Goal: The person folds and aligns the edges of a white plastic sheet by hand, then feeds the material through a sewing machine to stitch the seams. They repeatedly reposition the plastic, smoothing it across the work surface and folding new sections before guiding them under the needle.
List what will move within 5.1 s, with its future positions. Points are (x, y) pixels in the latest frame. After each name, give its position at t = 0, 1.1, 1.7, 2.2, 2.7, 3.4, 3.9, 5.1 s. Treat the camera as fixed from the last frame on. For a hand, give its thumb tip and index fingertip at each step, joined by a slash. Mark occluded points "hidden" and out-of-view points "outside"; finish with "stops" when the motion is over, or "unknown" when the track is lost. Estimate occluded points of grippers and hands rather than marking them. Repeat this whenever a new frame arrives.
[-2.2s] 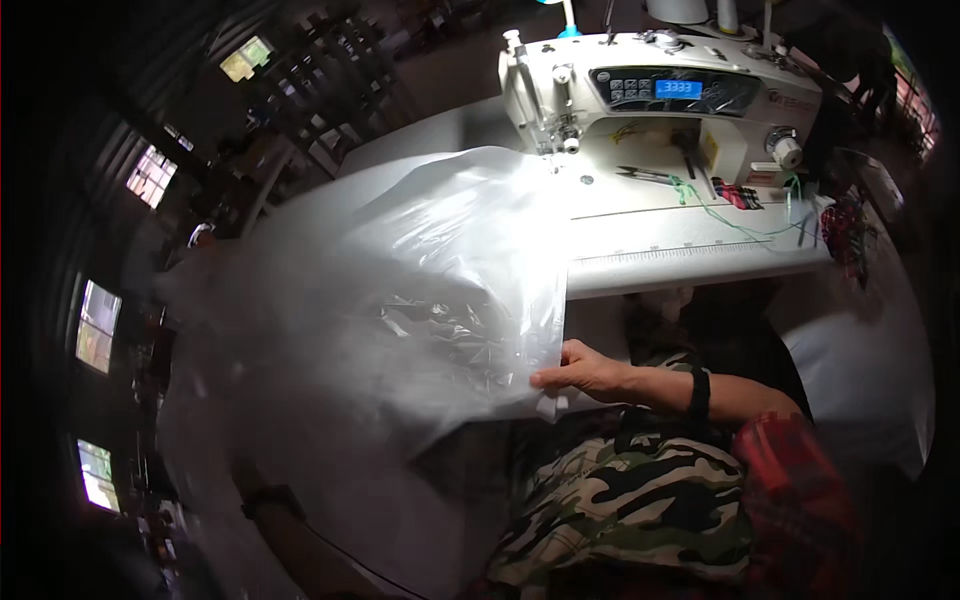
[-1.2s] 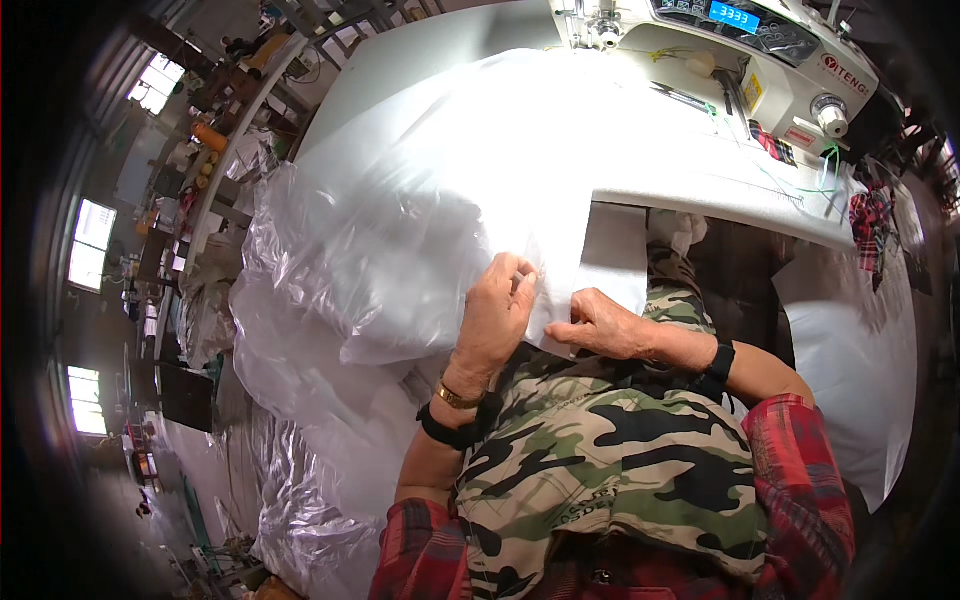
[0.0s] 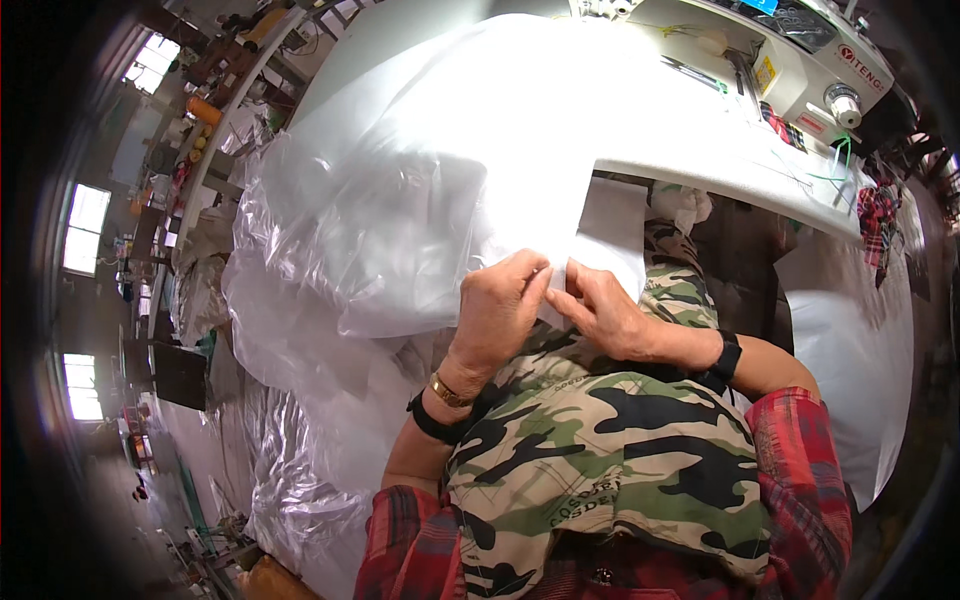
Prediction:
translucent white plastic sheeting: (413, 210) (396, 216) (402, 217) (442, 174) (425, 128) (405, 148) (384, 164) (401, 133)
left hand: (544, 272)/(541, 265) (530, 307)/(531, 299) (530, 318)/(534, 280) (545, 272)/(562, 256) (560, 129)/(567, 135) (523, 160)/(480, 112) (411, 216)/(413, 225) (319, 97)/(322, 112)
right hand: (547, 294)/(553, 291) (510, 294)/(488, 276) (584, 105)/(591, 82) (584, 104)/(595, 82) (586, 103)/(598, 90) (631, 74)/(618, 49) (525, 188)/(519, 178) (522, 74)/(504, 82)

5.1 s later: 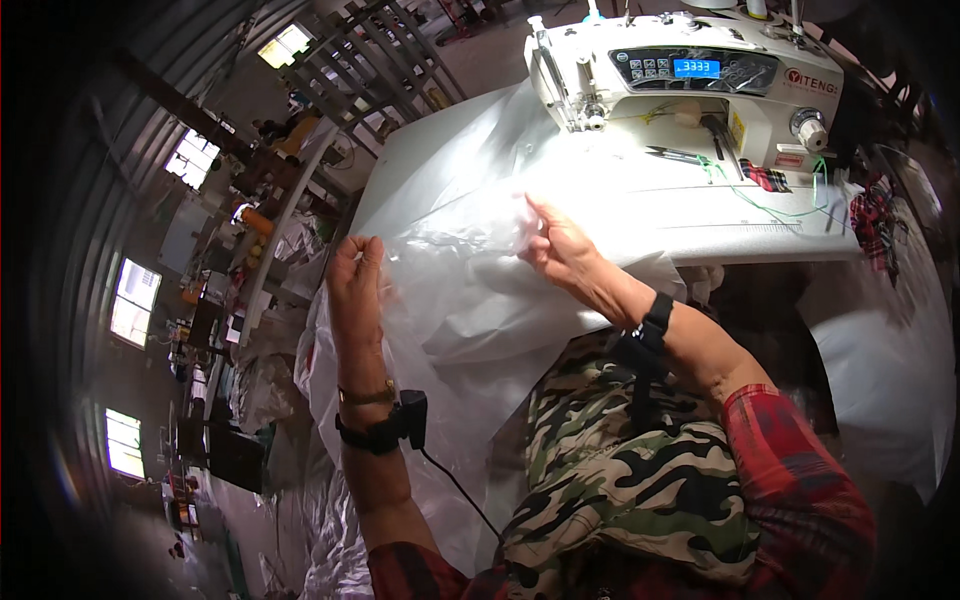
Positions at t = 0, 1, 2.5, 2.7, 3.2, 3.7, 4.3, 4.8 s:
translucent white plastic sheeting: (442, 262) (459, 303) (466, 331) (467, 339) (457, 310) (456, 288) (451, 323) (451, 322)
left hand: (373, 239)/(378, 251) (565, 367)/(556, 345) (610, 389)/(606, 394) (608, 394)/(602, 399) (496, 376)/(492, 373) (541, 413)/(542, 415) (559, 420)/(556, 420) (554, 419)/(559, 391)
right hand: (532, 197)/(520, 203) (524, 455)/(544, 452) (616, 434)/(633, 431) (613, 455)/(621, 442) (592, 307)/(591, 291) (518, 381)/(495, 369) (521, 292)/(501, 287) (601, 205)/(589, 205)

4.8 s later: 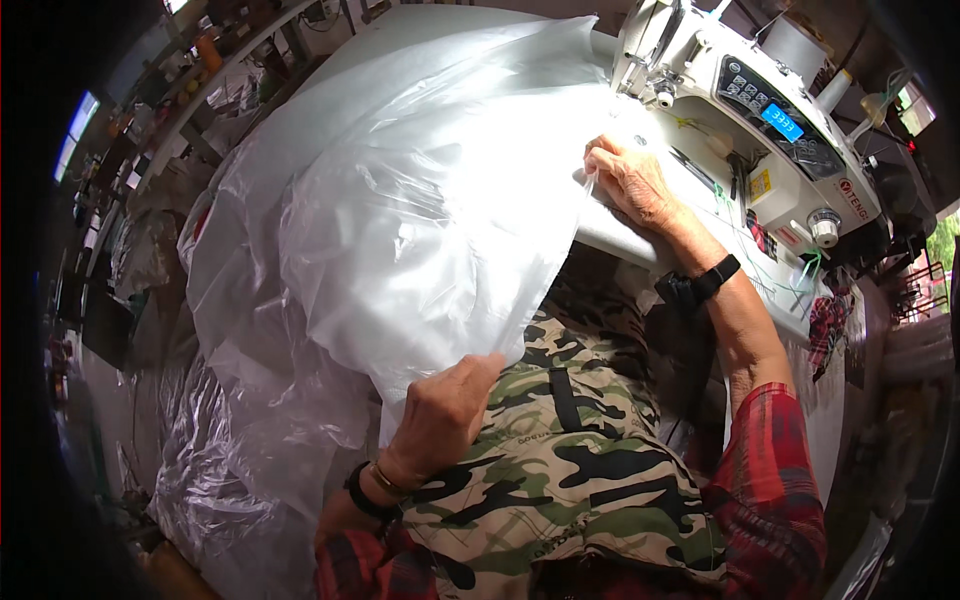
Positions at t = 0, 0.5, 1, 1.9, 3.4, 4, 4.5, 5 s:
translucent white plastic sheeting: (390, 232) (435, 189) (523, 162) (492, 140) (360, 220) (374, 205) (411, 76) (496, 107)
left hand: (481, 390)/(500, 361) (481, 379)/(502, 348) (531, 338)/(538, 336) (592, 157)/(588, 160) (482, 329)/(461, 312) (494, 320)/(495, 291) unknown
right hand: (605, 177)/(594, 170) (588, 176)/(585, 164) (593, 169)/(602, 163) (598, 164)/(597, 160) (578, 331)/(568, 331) (603, 158)/(606, 170) (552, 181)/(542, 171) (517, 203)/(502, 141)

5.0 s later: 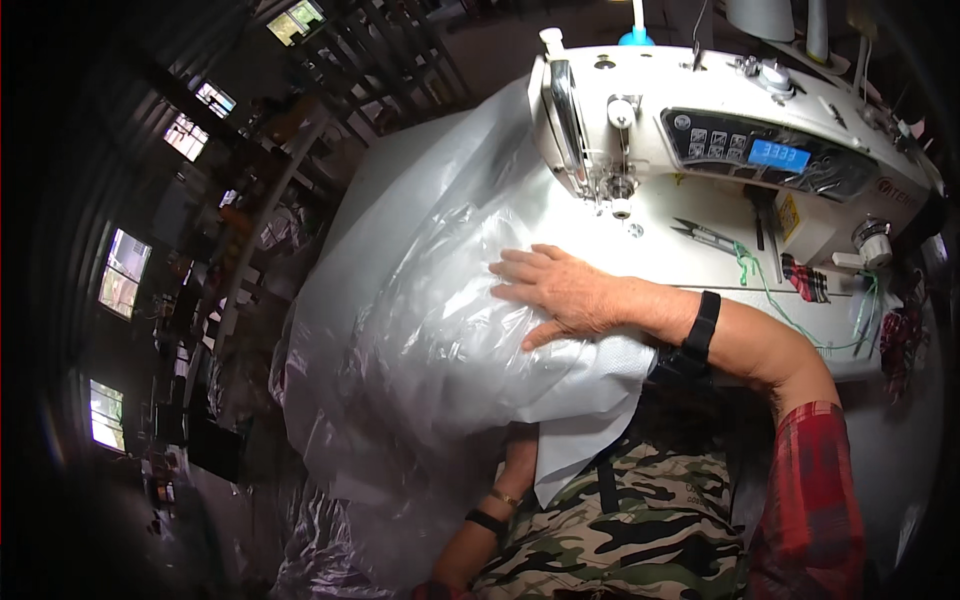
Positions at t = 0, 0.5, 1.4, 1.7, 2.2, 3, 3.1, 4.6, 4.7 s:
translucent white plastic sheeting: (435, 322) (418, 359) (299, 442) stops
right hand: (526, 352)/(495, 289) (525, 421)/(471, 373) (532, 409)/(480, 359) (510, 348)/(465, 274) (521, 315)/(484, 248) (518, 329)/(480, 264) (518, 329)/(479, 264) unknown

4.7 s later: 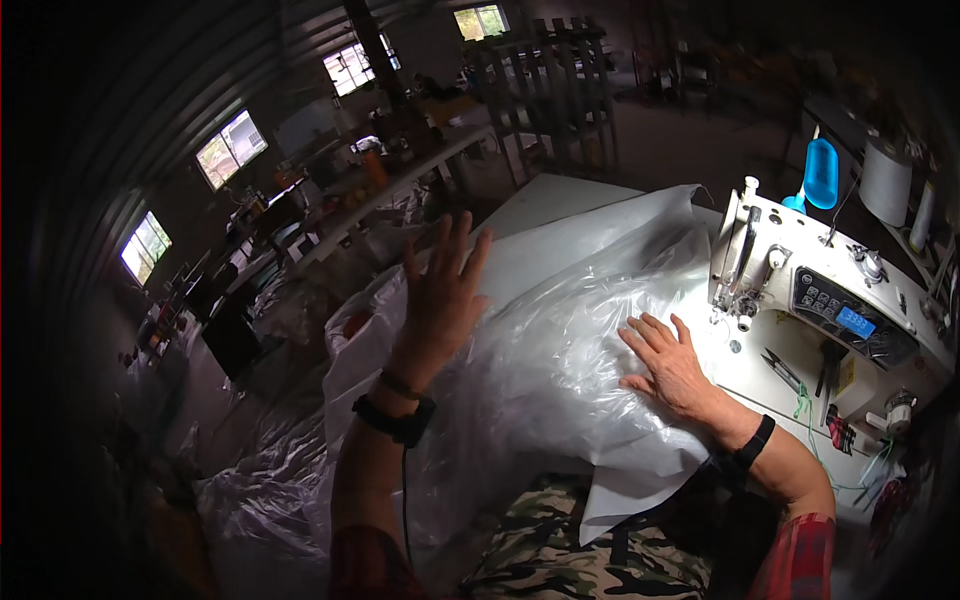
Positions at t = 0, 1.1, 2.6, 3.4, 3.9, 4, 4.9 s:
left hand: (485, 300)/(488, 229) (530, 414)/(536, 372) (600, 310)/(605, 280) (609, 534)/(625, 517) (575, 476)/(585, 468) (575, 476)/(583, 470) (590, 489)/(586, 486)

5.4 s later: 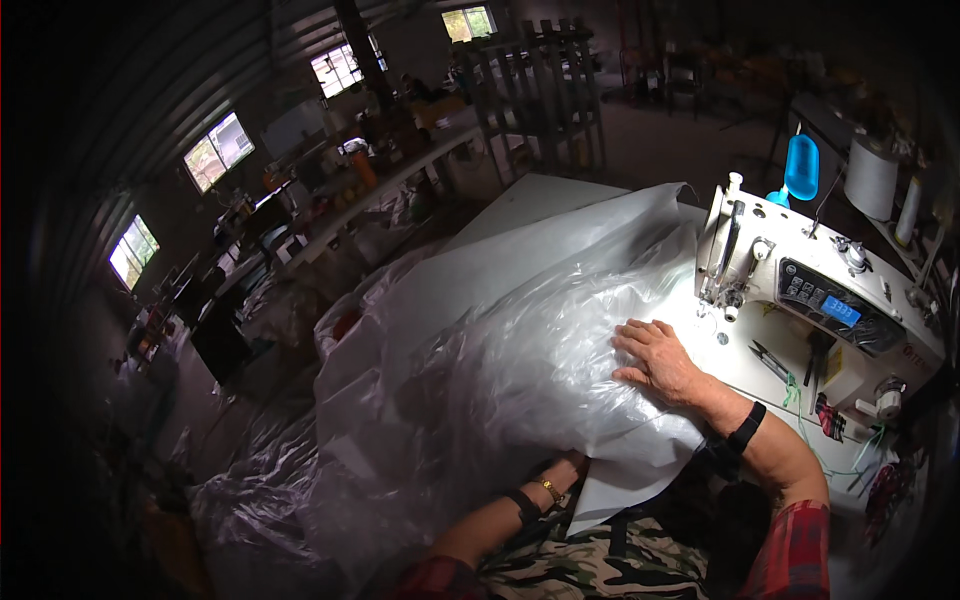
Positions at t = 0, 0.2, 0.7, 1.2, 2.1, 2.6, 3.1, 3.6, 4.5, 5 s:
translucent white plastic sheeting: (502, 352) (502, 352) (502, 352) (502, 352) (551, 356) (549, 355) (544, 356) (541, 367) (530, 379) (535, 375)
left hand: (574, 471)/(569, 465) (570, 466)/(565, 458) (563, 454)/(557, 447) (534, 453)/(531, 443) (542, 389)/(540, 394) (539, 323)/(542, 325) (509, 380)/(501, 377) (500, 346)/(493, 346) (602, 456)/(603, 440) (619, 452)/(618, 456)
right hand: (616, 378)/(617, 340) (619, 378)/(619, 340) (631, 384)/(631, 339) (628, 382)/(629, 330) (682, 429)/(681, 408) (693, 359)/(679, 362) (605, 455)/(592, 449) (577, 475)/(563, 473) (590, 503)/(590, 493) (660, 469)/(655, 470)

